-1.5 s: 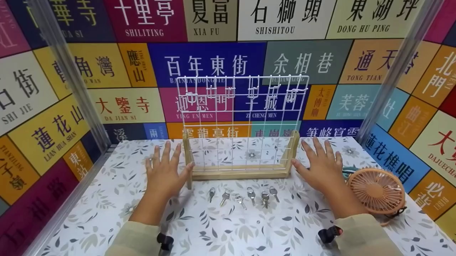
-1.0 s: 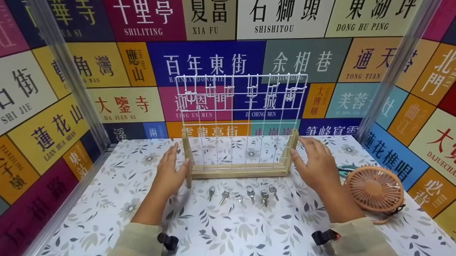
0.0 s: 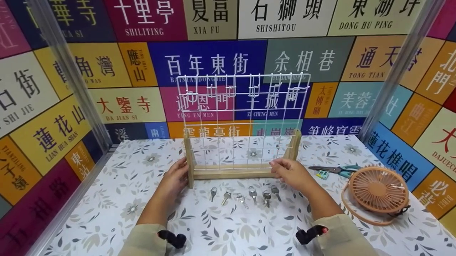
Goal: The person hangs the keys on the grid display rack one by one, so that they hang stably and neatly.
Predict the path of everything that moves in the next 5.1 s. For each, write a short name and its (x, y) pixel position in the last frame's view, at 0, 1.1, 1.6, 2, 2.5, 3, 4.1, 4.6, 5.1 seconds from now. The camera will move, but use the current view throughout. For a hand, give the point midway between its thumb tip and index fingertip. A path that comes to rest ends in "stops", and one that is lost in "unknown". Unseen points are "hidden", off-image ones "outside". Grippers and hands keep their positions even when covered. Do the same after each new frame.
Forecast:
silver key on ring: (276, 192) (276, 192) (276, 195) (276, 195) (271, 173) (253, 157) (194, 101) (190, 99) (194, 101)
right hand: (275, 161) (276, 184) (276, 187) (277, 184) (274, 164) (257, 147) (196, 91) (192, 87) (211, 111)

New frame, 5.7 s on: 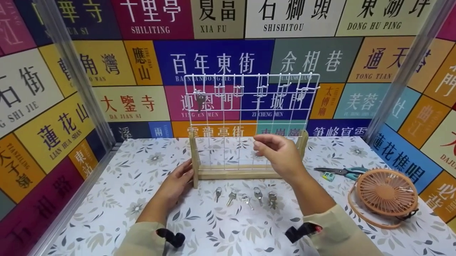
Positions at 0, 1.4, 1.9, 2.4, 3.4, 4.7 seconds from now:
silver key on ring: (273, 199) (273, 199) (272, 199) (273, 199) (260, 168) (219, 101)
right hand: (258, 138) (273, 181) (274, 189) (275, 186) (266, 156) (227, 89)

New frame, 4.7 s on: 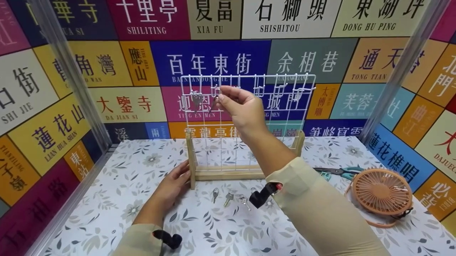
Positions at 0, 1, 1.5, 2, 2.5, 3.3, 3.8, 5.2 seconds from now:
silver key on ring: (255, 196) (255, 196) (255, 196) (255, 196) (255, 196) (254, 194) (256, 197) (246, 154)
right hand: (224, 90) (224, 90) (238, 113) (250, 147) (255, 168) (256, 186) (256, 187) (253, 140)

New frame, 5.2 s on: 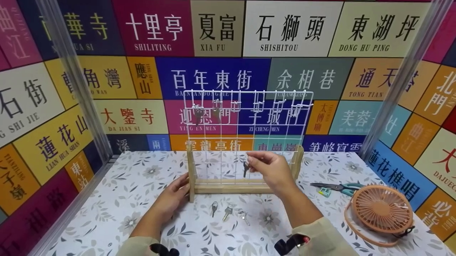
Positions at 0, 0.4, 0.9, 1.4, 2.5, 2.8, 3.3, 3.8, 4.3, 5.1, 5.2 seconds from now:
silver key on ring: (245, 168) (242, 134) (237, 116) stops
silver key on ring: (242, 215) (242, 215) (242, 215) (242, 215) (242, 215) (242, 215) (242, 215) (243, 216) (244, 209) (263, 145) (265, 140)
right hand: (252, 154) (249, 119) (244, 103) (244, 101) (249, 169) (246, 182) (244, 202) (244, 206) (247, 196) (267, 132) (269, 126)

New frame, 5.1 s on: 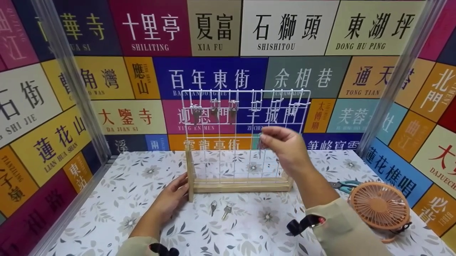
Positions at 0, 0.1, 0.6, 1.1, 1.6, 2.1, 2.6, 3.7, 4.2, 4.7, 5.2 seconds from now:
silver key on ring: (261, 144) (263, 139) (263, 113) (258, 111) stops
silver key on ring: (227, 211) (227, 211) (227, 211) (227, 211) (227, 211) (227, 211) (227, 211) (227, 211) (230, 212) (236, 178) (271, 139)
right hand: (265, 131) (267, 125) (270, 98) (268, 97) (267, 109) (245, 146) (232, 171) (232, 201) (231, 199) (242, 165) (273, 126)

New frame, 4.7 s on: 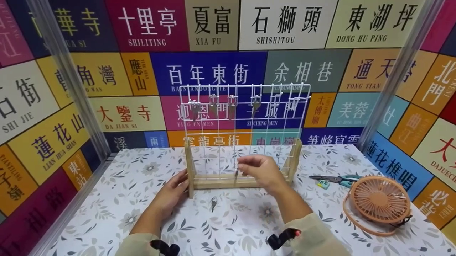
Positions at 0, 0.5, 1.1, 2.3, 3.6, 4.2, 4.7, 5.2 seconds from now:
silver key on ring: (237, 174) (271, 134) (278, 108) (273, 108) stops
small silver key on ring: (213, 204) (213, 204) (213, 204) (213, 204) (213, 204) (213, 204) (213, 204) (223, 192)
right hand: (242, 161) (273, 121) (286, 96) (283, 96) (218, 167) (216, 189) (217, 196) (227, 182)

